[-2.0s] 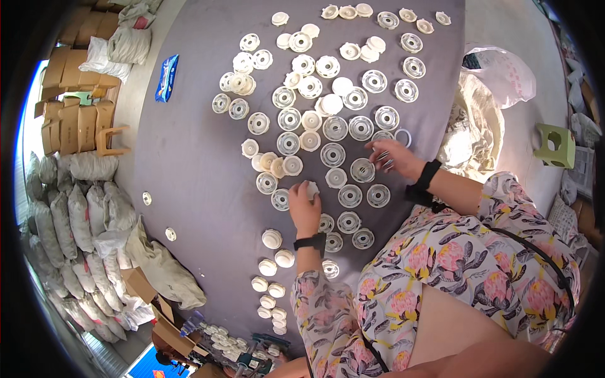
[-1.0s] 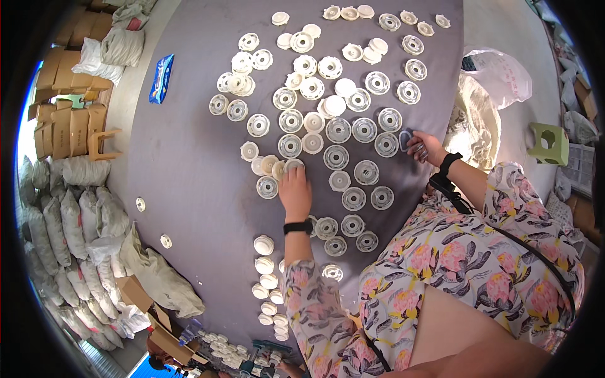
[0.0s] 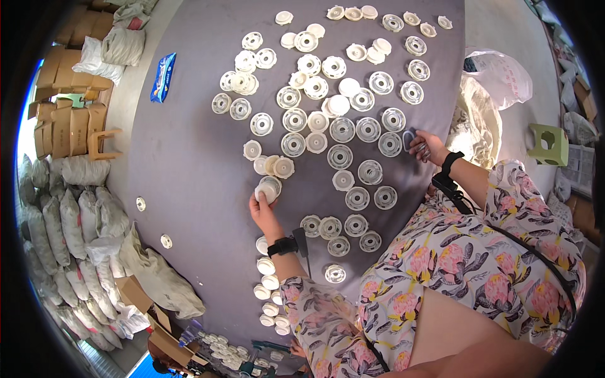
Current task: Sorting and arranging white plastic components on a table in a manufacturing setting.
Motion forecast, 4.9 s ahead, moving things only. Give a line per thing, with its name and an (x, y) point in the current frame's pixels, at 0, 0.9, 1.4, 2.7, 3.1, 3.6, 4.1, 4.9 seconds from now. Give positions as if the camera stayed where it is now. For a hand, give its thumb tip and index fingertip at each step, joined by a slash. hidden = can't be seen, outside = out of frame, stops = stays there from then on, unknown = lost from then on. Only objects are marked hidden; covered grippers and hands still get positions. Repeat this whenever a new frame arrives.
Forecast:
white plastic cap: (284, 167) (284, 167) (284, 167) (313, 225) (287, 232) hidden hidden hidden
round white slotted base: (311, 226) (311, 226) (311, 226) (311, 226) (286, 234) hidden hidden hidden
white plastic cap: (273, 164) (273, 164) (273, 164) (273, 164) (273, 164) (273, 164) (273, 164) (275, 150)
white plastic cap: (262, 165) (262, 165) (262, 165) (262, 165) (262, 165) (264, 163) (296, 144) hidden
white plastic cap: (252, 149) (252, 149) (252, 149) (252, 149) (252, 149) (248, 160) (239, 169) (239, 169)
left hand: (261, 192)/(262, 188) (281, 195)/(265, 184) (282, 220)/(265, 212) (315, 228)/(306, 214) (290, 235)/(278, 224) (267, 169)/(251, 163) (299, 153)/(288, 140) (277, 160)/(266, 151)

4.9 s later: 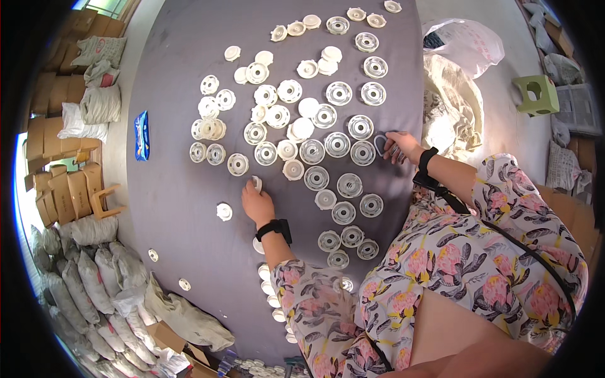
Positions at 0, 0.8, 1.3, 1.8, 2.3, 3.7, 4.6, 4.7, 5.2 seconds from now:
white plastic cap: (255, 184) (319, 237) (289, 245) (284, 242) stops
round white slotted base: (329, 241) (329, 241) (286, 240) hidden hidden hidden hidden hidden hidden
white plastic cap: (224, 212) (224, 212) (224, 212) (233, 206) (302, 221) (328, 231) stops
white plastic cap: (325, 199) (325, 199) (325, 199) (325, 199) (325, 199) (358, 191) (343, 179) (344, 178) (305, 229)
round white slotted base: (350, 185) (350, 185) (350, 185) (350, 185) (350, 185) (350, 185) (342, 179) (343, 179) (305, 231)
left hand: (265, 187)/(253, 181) (322, 235)/(307, 226) (292, 238)/(277, 234) (247, 207)/(232, 201) (300, 212)/(288, 202) (361, 199)/(351, 184) (348, 185)/(335, 171) (348, 184)/(336, 171) (309, 230)/(292, 225)

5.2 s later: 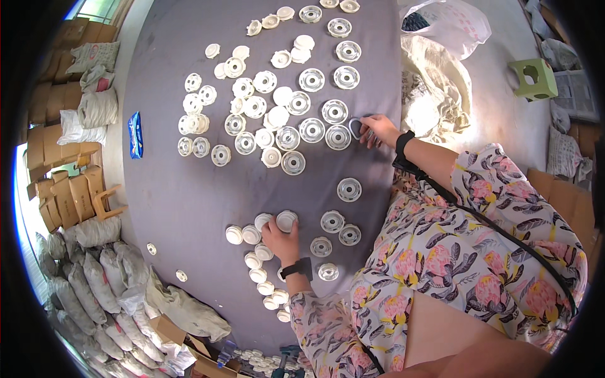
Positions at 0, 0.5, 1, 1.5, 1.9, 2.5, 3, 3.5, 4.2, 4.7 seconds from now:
white plastic cap: (271, 157) (267, 166) (265, 183) (294, 174) (282, 182) (258, 206) (240, 225) stops
round white slotted base: (293, 163) (293, 163) (293, 163) (294, 173) (283, 182) (259, 208) hidden hidden hidden hidden
white plastic cap: (265, 138) (265, 138) (265, 138) (265, 138) (265, 138) (265, 138) (264, 140) (302, 201) (315, 223) (311, 227)
round white slotted base: (332, 222) (332, 222) (332, 222) (332, 222) (332, 222) (332, 222) (332, 222) (332, 222) (317, 222) (312, 225)
left hand: (292, 222)/(275, 217) (271, 176)/(266, 171) (267, 186)/(256, 178) (292, 180)/(284, 171) (286, 192)/(269, 181) (267, 210)/(247, 205) (272, 154)/(261, 135) (309, 201)/(294, 191) (324, 222)/(308, 216) (314, 227)/(298, 224)

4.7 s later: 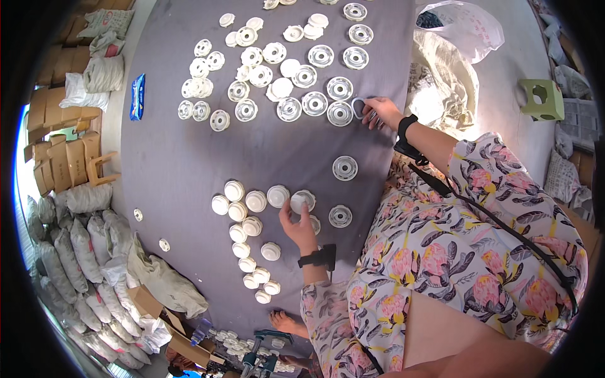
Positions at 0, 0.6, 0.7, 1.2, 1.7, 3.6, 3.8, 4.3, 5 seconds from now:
white plastic cap: (278, 196) (259, 190) (259, 189) (256, 186) (244, 252) hidden hidden hidden hidden
white plastic cap: (302, 202) (278, 200) (278, 199) (276, 197) (263, 257) hidden hidden hidden hidden
round white slotted base: (303, 201) (280, 200) (280, 199) hidden hidden hidden hidden hidden hidden
white plastic cap: (282, 87) (282, 87) (282, 87) (282, 87) (282, 87) (282, 151) (284, 149) (277, 166) (252, 179)
round white slotted base: (288, 110) (288, 110) (288, 110) (288, 110) (288, 110) (288, 110) (288, 110) (277, 164) hidden
left hand: (305, 205)/(289, 200) (287, 203)/(271, 197) (285, 202)/(268, 198) (292, 196)/(259, 175) (275, 250)/(244, 244) (294, 159)/(277, 151) (296, 156)/(278, 147) (287, 171)/(270, 164) (284, 136)/(274, 124)

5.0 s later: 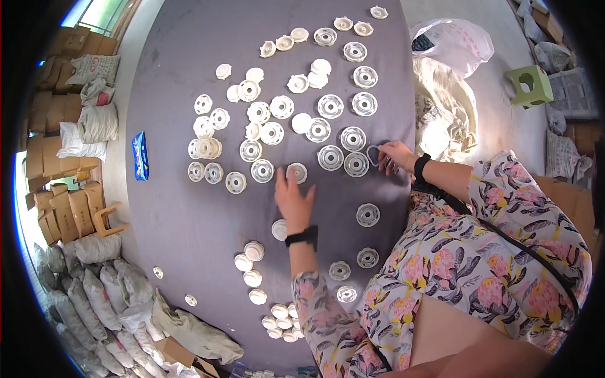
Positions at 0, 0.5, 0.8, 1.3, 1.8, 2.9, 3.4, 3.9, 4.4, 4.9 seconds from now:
white plastic cap: (297, 173) (255, 171) (257, 173) (259, 170) (262, 175) hidden hidden hidden hidden hidden
round white slotted base: (251, 150) (251, 150) (251, 150) (251, 150) (251, 150) (251, 150) (279, 185) (288, 218) (288, 218) (290, 224)
round white slotted base: (271, 133) (271, 133) (271, 133) (271, 133) (271, 133) (271, 133) (307, 173) (324, 206) stops
white plastic cap: (253, 131) (253, 131) (253, 131) (253, 131) (253, 131) (253, 131) (288, 168) (283, 239) (280, 236) (291, 223)
left hand: (304, 186)/(293, 175) (263, 176)/(263, 178) (261, 178)/(250, 186) (278, 182)/(253, 171) (279, 181)/(259, 166) (273, 169)/(246, 154) (314, 184)/(294, 163) (283, 235)/(279, 233) (287, 233)/(269, 230) (295, 227)/(278, 222)

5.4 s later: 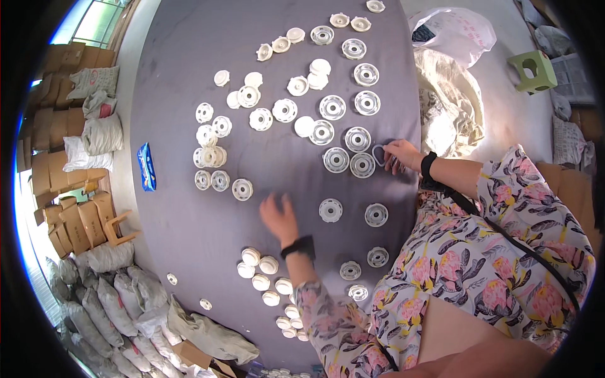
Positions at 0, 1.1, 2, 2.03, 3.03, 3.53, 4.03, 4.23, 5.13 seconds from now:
white plastic cap: (304, 126) (304, 155) (289, 206) (288, 206) hidden hidden hidden hidden hidden
white plastic cap: (298, 86) (298, 86) (298, 86) (298, 86) (298, 86) (274, 170) (285, 213) (324, 207) (298, 210)
left hand: (287, 197)/(273, 194) (317, 156)/(300, 147) (298, 201)/(287, 198) (293, 202)/(284, 199) (319, 126)/(306, 113) (267, 167)/(266, 165) (293, 211)/(275, 208) (333, 207)/(314, 197) (333, 208)/(318, 195)
right hand: (385, 147)/(386, 158) (390, 147)/(392, 157) (385, 144)/(387, 155) (384, 144)/(386, 155) (390, 157)/(391, 167) (392, 157)/(393, 167) (385, 147)/(386, 158) (386, 145)/(387, 156) (380, 145)/(382, 156)

